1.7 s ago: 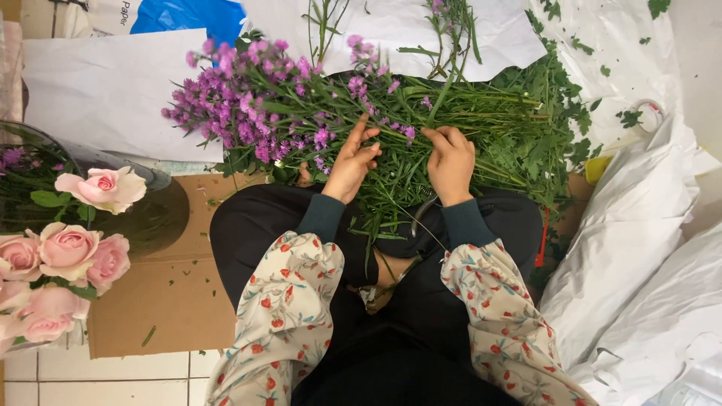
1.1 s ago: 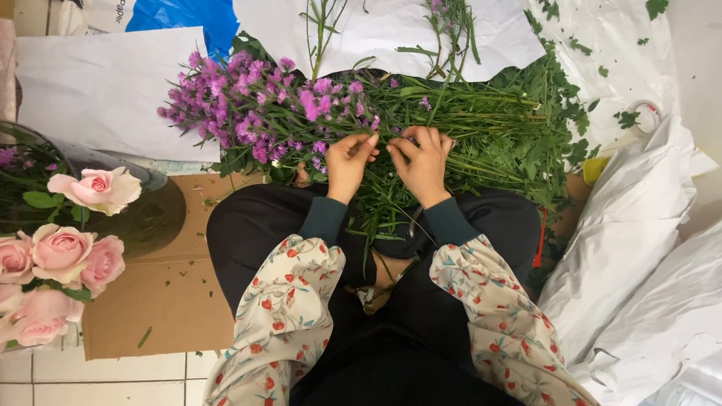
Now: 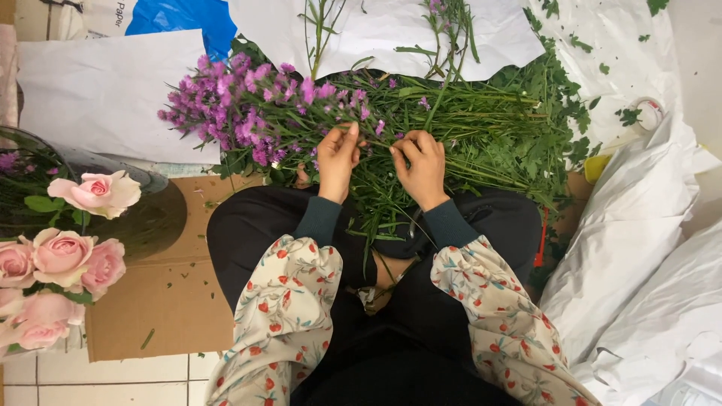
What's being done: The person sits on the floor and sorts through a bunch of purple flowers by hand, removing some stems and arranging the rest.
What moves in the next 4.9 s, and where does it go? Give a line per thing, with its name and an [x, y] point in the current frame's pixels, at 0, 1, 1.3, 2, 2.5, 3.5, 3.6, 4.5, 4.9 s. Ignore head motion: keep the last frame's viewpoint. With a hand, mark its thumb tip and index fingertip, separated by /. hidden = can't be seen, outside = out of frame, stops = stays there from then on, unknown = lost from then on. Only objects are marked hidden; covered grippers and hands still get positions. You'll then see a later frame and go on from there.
branching purple flower stem: [352, 127] [358, 125] [356, 125] [353, 126] [355, 128] [367, 113] [368, 114] [359, 127] [359, 126]
left hand: [352, 130]/[359, 127] [364, 134]/[372, 130] [367, 133]/[372, 129] [359, 131]/[365, 126] [363, 137]/[368, 141] [363, 142]/[356, 139] [367, 141]/[358, 132] [373, 144]/[372, 155] [366, 141]/[368, 156]
right hand: [394, 145]/[396, 149] [382, 148]/[383, 133] [376, 132]/[376, 132] [396, 143]/[399, 143] [421, 156]/[428, 148] [442, 144]/[443, 138] [441, 145]/[441, 139] [398, 143]/[391, 139] [415, 146]/[409, 143]

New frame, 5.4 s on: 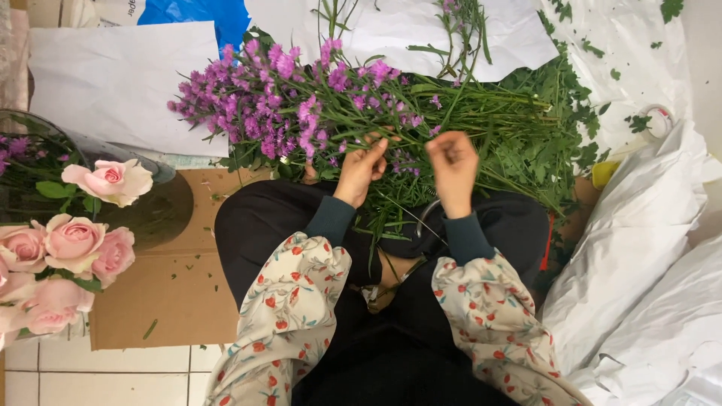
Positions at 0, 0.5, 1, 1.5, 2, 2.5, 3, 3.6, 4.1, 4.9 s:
left hand: [382, 146]/[385, 146] [384, 150]/[381, 146] [382, 150]/[383, 146] [385, 146]/[386, 140] [384, 142]/[392, 135] [381, 142]/[388, 135] [376, 141]/[380, 125] [372, 133]/[374, 131] [386, 143]/[391, 137] [361, 136]/[372, 135]
right hand: [429, 140]/[434, 138] [420, 133]/[416, 128] [416, 139]/[414, 144] [404, 143]/[407, 131] [441, 134]/[439, 135] [409, 136]/[405, 131] [427, 134]/[426, 133] [423, 137]/[422, 140] [417, 137]/[417, 138] [434, 132]/[431, 138]

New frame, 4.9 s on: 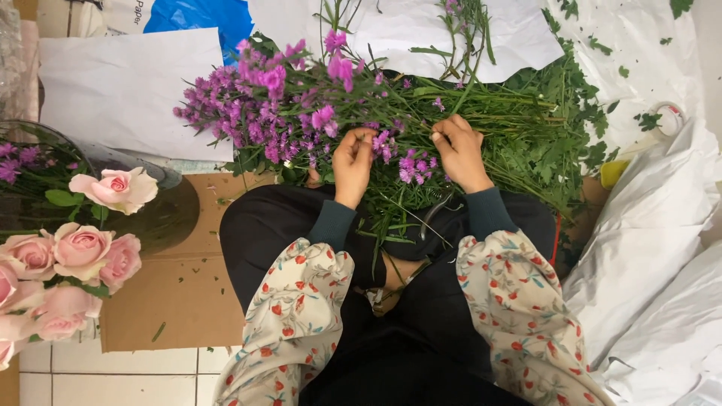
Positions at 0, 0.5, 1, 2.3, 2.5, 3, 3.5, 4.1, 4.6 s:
branching purple flower stem: [378, 116] [375, 124] [374, 121] [372, 126] [385, 105] [400, 97] [382, 122] [385, 123] [383, 129]
left hand: [364, 138]/[375, 136] [366, 137]/[363, 134] [379, 144]/[382, 138] [406, 155]/[412, 150] [391, 148]/[392, 153] [364, 135]/[376, 120] [365, 129]/[357, 135] [370, 128]/[358, 134] [367, 135]/[368, 138]
right hand: [438, 133]/[435, 139] [428, 138]/[428, 146] [424, 141]/[423, 148] [424, 140]/[424, 145] [450, 129]/[445, 130] [475, 132]/[471, 134] [446, 152]/[441, 155] stops

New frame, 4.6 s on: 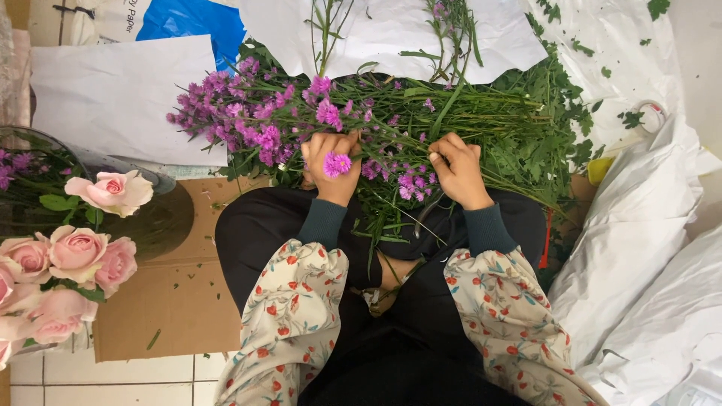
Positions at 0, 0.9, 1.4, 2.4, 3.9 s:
branching purple flower stem: [372, 133] [378, 120] [385, 115] [379, 132] [373, 138]
left hand: [356, 139]/[357, 141] [348, 135]/[346, 132] [335, 140]/[339, 143] [329, 136]/[340, 127] [346, 125]/[337, 133]
right hand: [434, 151]/[431, 158] [441, 145]/[439, 148] [459, 144]/[456, 149] [452, 153]/[450, 154] [437, 154]/[438, 155]

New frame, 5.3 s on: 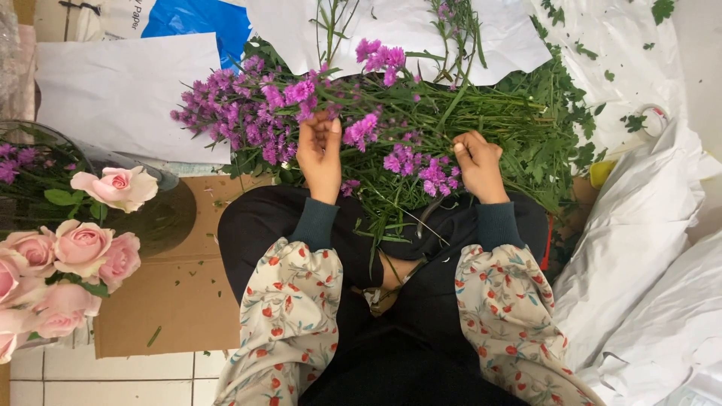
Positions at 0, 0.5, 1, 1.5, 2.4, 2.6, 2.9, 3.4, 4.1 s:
branching purple flower stem: [386, 118] [378, 127] [379, 127] [376, 130] [374, 129] [376, 128] [373, 132] [370, 135] [389, 90]
left hand: [334, 122]/[328, 118] [334, 120]/[332, 123] [337, 123]/[337, 140] [338, 128]/[342, 132] [357, 129]/[358, 125] [350, 133]/[349, 132] [343, 124]/[348, 123] [336, 121]/[340, 123] [304, 123]/[316, 127]
right hand: [457, 144]/[454, 151] [449, 150]/[447, 156] [449, 151]/[447, 155] [445, 153]/[443, 157] [440, 152]/[439, 157] [444, 150]/[442, 154] [444, 150]/[441, 155] [466, 180]/[467, 163] [492, 139]/[488, 132]

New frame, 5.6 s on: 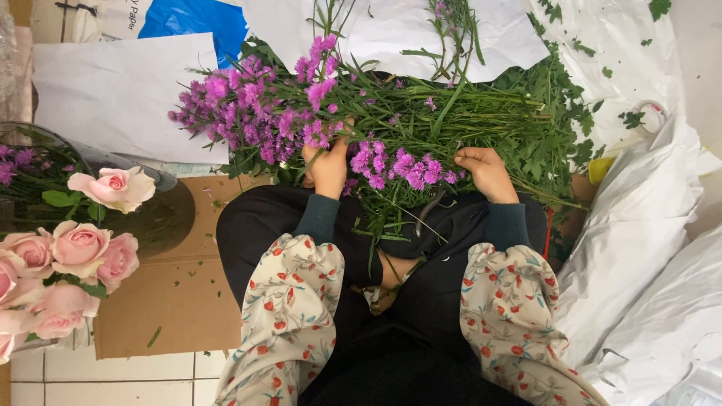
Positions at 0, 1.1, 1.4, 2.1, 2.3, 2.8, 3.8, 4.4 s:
branching purple flower stem: [378, 138] [378, 128] [377, 130] [380, 125] [378, 117] [374, 125] [372, 145] [361, 132]
left hand: [345, 138]/[333, 129] [343, 140]/[347, 143] [343, 134]/[347, 135] [340, 129]/[340, 144] [344, 131]/[342, 126] [339, 123]/[325, 104] [333, 119]/[337, 115] [339, 117]/[355, 115]
right hand: [461, 159]/[455, 165] [463, 153]/[457, 148] [470, 179]/[478, 161] [469, 157]/[466, 145] [469, 153]/[465, 144] [463, 157]/[461, 148] [431, 151]/[428, 133] [363, 132]/[358, 128]

